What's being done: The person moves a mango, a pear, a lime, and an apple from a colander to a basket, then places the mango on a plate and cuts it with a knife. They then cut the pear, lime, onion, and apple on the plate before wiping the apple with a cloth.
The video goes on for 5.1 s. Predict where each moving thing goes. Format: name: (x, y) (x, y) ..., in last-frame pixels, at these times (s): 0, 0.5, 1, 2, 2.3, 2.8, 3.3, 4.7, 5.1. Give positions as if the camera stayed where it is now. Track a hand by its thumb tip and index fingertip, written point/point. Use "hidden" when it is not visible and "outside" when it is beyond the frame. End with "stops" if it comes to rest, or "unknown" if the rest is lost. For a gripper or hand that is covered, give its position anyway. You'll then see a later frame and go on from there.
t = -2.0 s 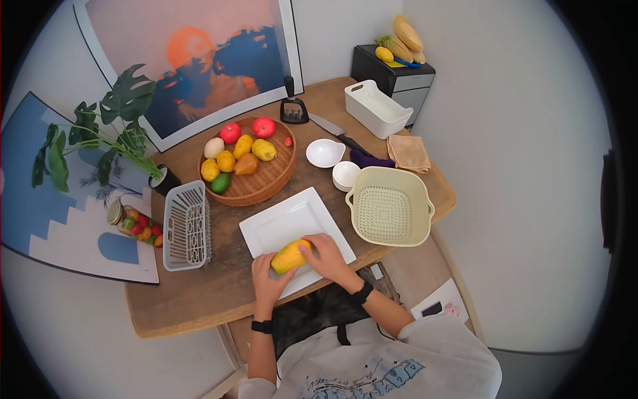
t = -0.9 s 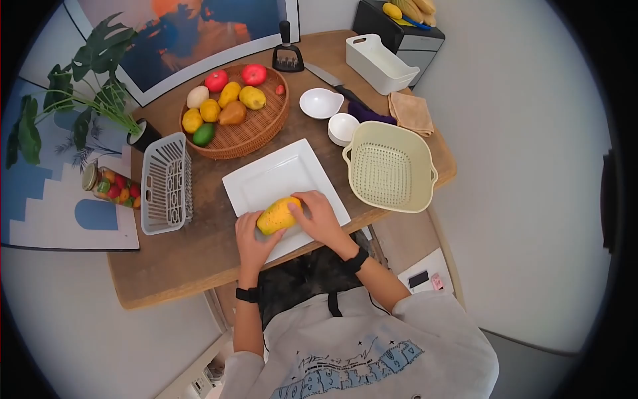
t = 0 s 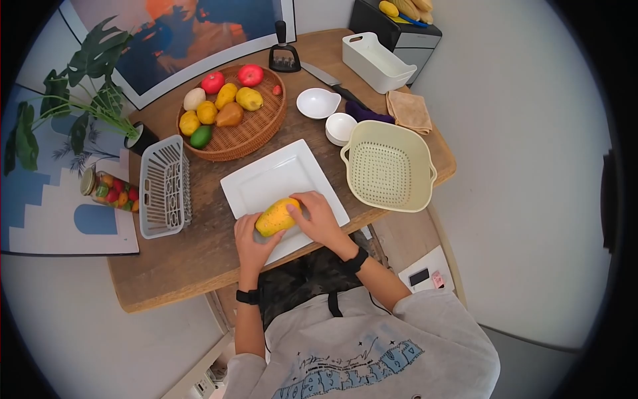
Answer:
right hand: (290, 207)/(293, 197) (290, 208)/(293, 198) (290, 207)/(293, 197) (289, 207)/(293, 198) (289, 207)/(293, 198) (290, 207)/(293, 197) (289, 207)/(293, 198) (284, 220)/(287, 200) (286, 214)/(291, 196)

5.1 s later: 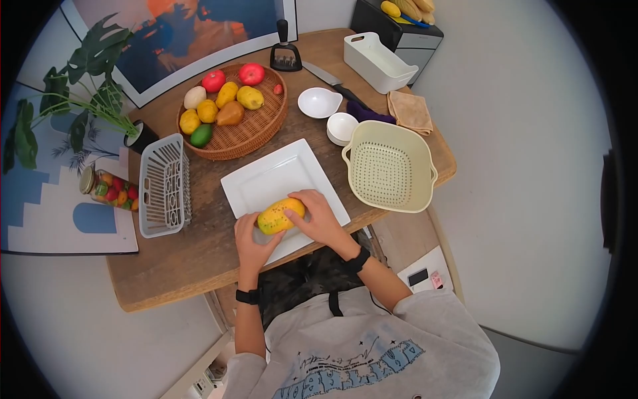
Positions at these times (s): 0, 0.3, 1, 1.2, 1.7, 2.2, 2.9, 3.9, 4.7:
large yellow speckled mango: (281, 215) (281, 217) (283, 216) (283, 216) (279, 214) (173, 190) (159, 163) stops
left hand: (282, 231)/(263, 219) (280, 233)/(261, 220) (281, 232)/(261, 218) (280, 233)/(261, 219) (279, 229)/(259, 218) (178, 207)/(154, 206) (295, 326)/(288, 318) (276, 294)/(274, 297) (268, 276)/(271, 294)

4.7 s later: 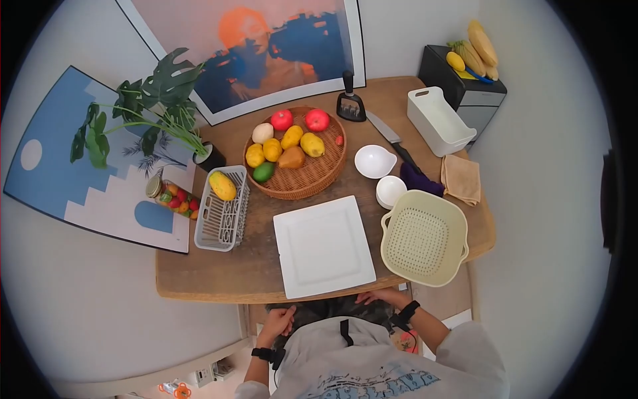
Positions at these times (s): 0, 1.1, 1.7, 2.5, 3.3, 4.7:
left hand: (294, 306)/(292, 321) (271, 302)/(275, 319) (275, 301)/(280, 310) (254, 292)/(271, 296) (252, 290)/(275, 301) (255, 264)/(252, 277)
right hand: (364, 290)/(358, 294) (363, 284)/(359, 284) (368, 279)/(363, 282) (355, 296)/(356, 294) (362, 275)/(359, 287) (359, 246)/(361, 255)

